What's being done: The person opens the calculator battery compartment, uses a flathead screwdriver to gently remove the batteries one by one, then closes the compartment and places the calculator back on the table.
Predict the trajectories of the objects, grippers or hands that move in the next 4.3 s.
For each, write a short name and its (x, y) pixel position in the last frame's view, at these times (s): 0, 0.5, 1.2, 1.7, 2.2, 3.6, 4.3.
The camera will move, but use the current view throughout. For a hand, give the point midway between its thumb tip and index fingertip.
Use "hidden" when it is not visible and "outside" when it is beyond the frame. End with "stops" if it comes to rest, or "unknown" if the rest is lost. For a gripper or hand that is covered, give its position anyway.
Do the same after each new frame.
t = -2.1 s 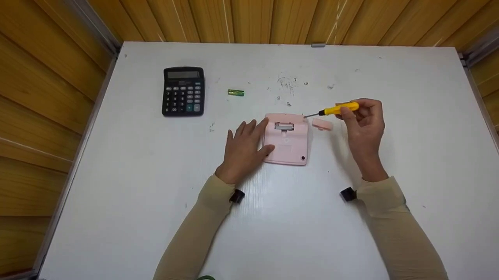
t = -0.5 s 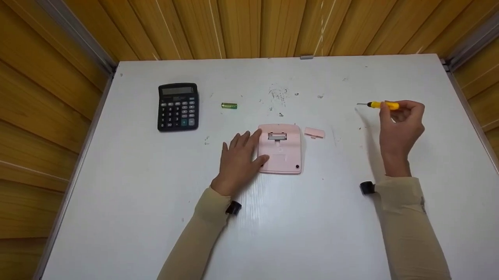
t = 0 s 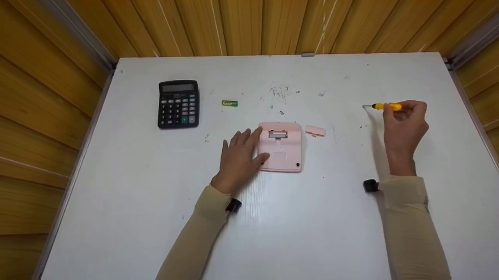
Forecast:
yellow-handled screwdriver: (381, 107) (375, 114) (368, 122) stops
silver battery: (278, 135) (278, 135) (278, 135) (278, 135) (278, 135) (275, 134) (276, 119)
right hand: (397, 106) (385, 119) (377, 130) (358, 121) (298, 133) (281, 138) (282, 120)

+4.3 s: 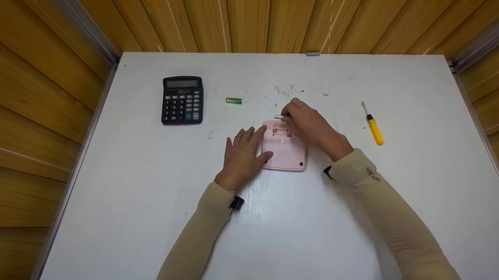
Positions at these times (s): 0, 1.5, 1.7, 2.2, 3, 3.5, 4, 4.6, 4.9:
silver battery: (281, 117) (263, 100) (265, 100) stops
right hand: (286, 119) (269, 100) (271, 101) (271, 100) (285, 107) (297, 117) (306, 126) (320, 132) (322, 137)

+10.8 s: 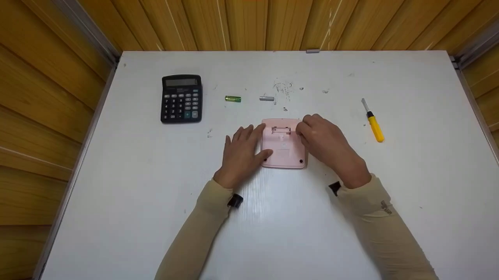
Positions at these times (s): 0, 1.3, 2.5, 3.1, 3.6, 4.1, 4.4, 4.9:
pink battery cover: (295, 127) (278, 130) stops
right hand: (303, 135) (287, 137) (283, 136) stops

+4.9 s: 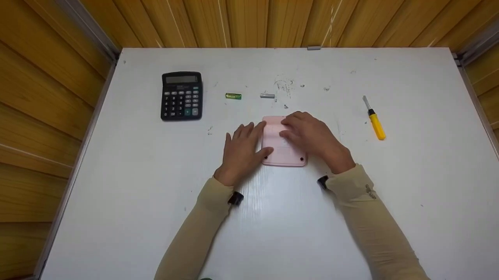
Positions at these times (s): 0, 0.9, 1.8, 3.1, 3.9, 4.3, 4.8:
right hand: (287, 131) (291, 130) (303, 134) (299, 130) (289, 125) (293, 122) (293, 120)

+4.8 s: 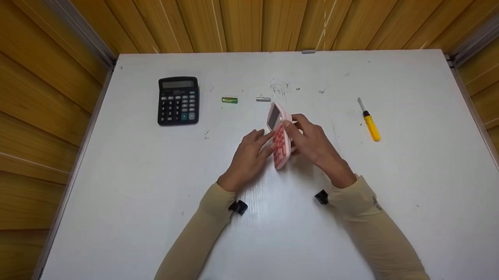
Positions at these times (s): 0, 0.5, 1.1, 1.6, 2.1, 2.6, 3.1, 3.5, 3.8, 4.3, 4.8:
pink calculator: (280, 135) (282, 134) (283, 136) (284, 137) (286, 139) (288, 141) (288, 142) (288, 143) (287, 143) (291, 140) (302, 130)
left hand: (279, 141) (273, 143) (272, 145) (271, 146) (270, 145) (270, 145) (270, 145) (271, 144) (270, 144) (273, 141) (283, 129)
right hand: (288, 123) (300, 120) (304, 124) (308, 128) (310, 132) (313, 136) (311, 139) (312, 139) (312, 138) (315, 137) (326, 128)

